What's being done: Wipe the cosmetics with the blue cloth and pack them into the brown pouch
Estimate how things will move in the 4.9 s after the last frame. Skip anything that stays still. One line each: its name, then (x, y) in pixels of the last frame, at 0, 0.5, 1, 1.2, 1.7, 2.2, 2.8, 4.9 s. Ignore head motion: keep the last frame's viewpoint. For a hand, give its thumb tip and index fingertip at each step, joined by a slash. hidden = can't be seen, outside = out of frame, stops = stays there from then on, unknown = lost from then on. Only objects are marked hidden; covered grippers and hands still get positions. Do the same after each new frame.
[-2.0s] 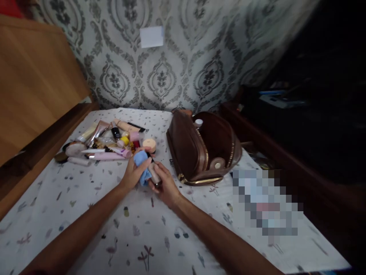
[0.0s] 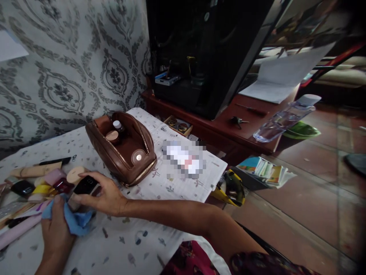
blue cloth: (64, 217) (70, 217) (61, 220) (65, 218) (95, 188) (105, 178) stops
foundation bottle with black cap: (82, 191) (82, 194) (68, 197) (70, 191) (95, 128) (120, 125) (120, 132) hidden
right hand: (65, 204)/(75, 175) (64, 214)/(76, 182) (56, 217)/(63, 186) (65, 210)/(58, 186) (87, 148)/(101, 122) (120, 133)/(115, 122) (124, 133)/(116, 129) (110, 150)/(107, 146)

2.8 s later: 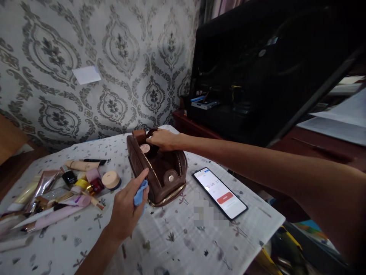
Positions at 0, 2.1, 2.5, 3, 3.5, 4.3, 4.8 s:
blue cloth: (140, 193) (141, 193) (141, 193) (140, 193) (140, 193) (141, 193) (118, 209)
left hand: (146, 188)/(149, 170) (146, 188)/(148, 170) (146, 188)/(149, 171) (147, 187)/(149, 171) (147, 187)/(149, 170) (144, 192)/(142, 170) (124, 222)/(119, 195)
right hand: (157, 148)/(150, 144) (142, 162)/(139, 157) (154, 149)/(147, 146) (157, 143)/(149, 142) (157, 140)/(156, 142) stops

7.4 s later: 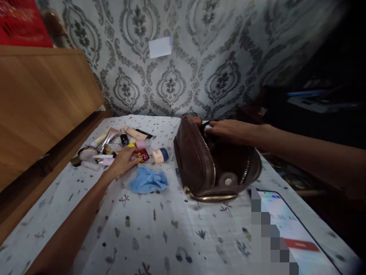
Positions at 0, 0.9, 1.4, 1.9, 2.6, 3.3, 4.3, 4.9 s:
blue cloth: (148, 181) (148, 181) (148, 181) (148, 181) (148, 181) (148, 181) (156, 183) (146, 172)
red jar with gold lid: (142, 156) (143, 155) (143, 155) (143, 155) (143, 156) (142, 153) (146, 170) (150, 184)
left hand: (141, 158)/(140, 152) (145, 158)/(141, 152) (144, 158)/(141, 150) (144, 158)/(141, 150) (144, 159)/(140, 152) (144, 158)/(142, 148) (147, 186)/(153, 177) (140, 176)/(152, 172)

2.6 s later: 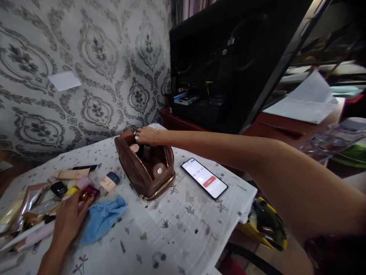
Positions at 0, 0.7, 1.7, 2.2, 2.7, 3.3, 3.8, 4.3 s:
blue cloth: (103, 218) (103, 218) (110, 215) (93, 213) (90, 215) (95, 213) (91, 216) (96, 211)
red jar with gold lid: (89, 195) (85, 192) (95, 208) (101, 219) (107, 211) (104, 221) (97, 230) (109, 218)
left hand: (91, 197)/(85, 192) (90, 196)/(83, 187) (96, 226)/(102, 210) (82, 222)/(101, 206) (89, 222)/(95, 207) (91, 222)/(93, 204) (81, 227)/(89, 224) (93, 225)/(94, 209)
right hand: (144, 142)/(140, 143) (94, 211)/(90, 207) (95, 227)/(101, 210) (93, 236)/(101, 206) (96, 228)/(104, 203) (96, 216)/(102, 213) (93, 238)/(97, 228) (99, 234)/(104, 206)

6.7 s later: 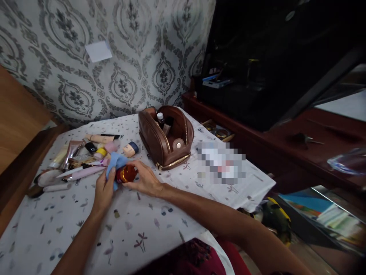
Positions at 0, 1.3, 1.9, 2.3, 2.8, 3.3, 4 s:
red jar with gold lid: (126, 174) (158, 114) (162, 125) (162, 127) (163, 129) stops
left hand: (115, 167)/(119, 166) (165, 123)/(157, 109) (162, 131)/(162, 126) (163, 136)/(161, 129) (167, 135)/(165, 129) (166, 116)/(161, 121) (140, 145)/(139, 147)
right hand: (121, 185)/(123, 164) (170, 118)/(168, 112) (168, 119)/(164, 114) (165, 115)/(162, 115) (168, 119)/(163, 114) (167, 119)/(162, 114) (159, 118)/(160, 115)

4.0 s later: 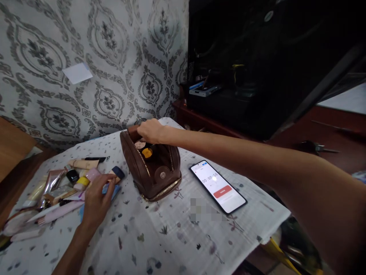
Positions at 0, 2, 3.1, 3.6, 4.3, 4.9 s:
blue cloth: (100, 199) (100, 199) (94, 206) (99, 197) (95, 185) (84, 221)
small pink bottle: (93, 176) (93, 176) (93, 176) (93, 176) (93, 173) (77, 200)
left hand: (115, 179)/(116, 179) (129, 194)/(132, 196) (112, 190)/(112, 189) (99, 192)/(98, 189) (94, 174)/(93, 169) (78, 205)/(70, 199)
right hand: (140, 139)/(142, 135) (138, 158)/(136, 156) (114, 201)/(111, 197) (107, 182)/(113, 168) (111, 183)/(105, 178) (93, 210)/(95, 200)

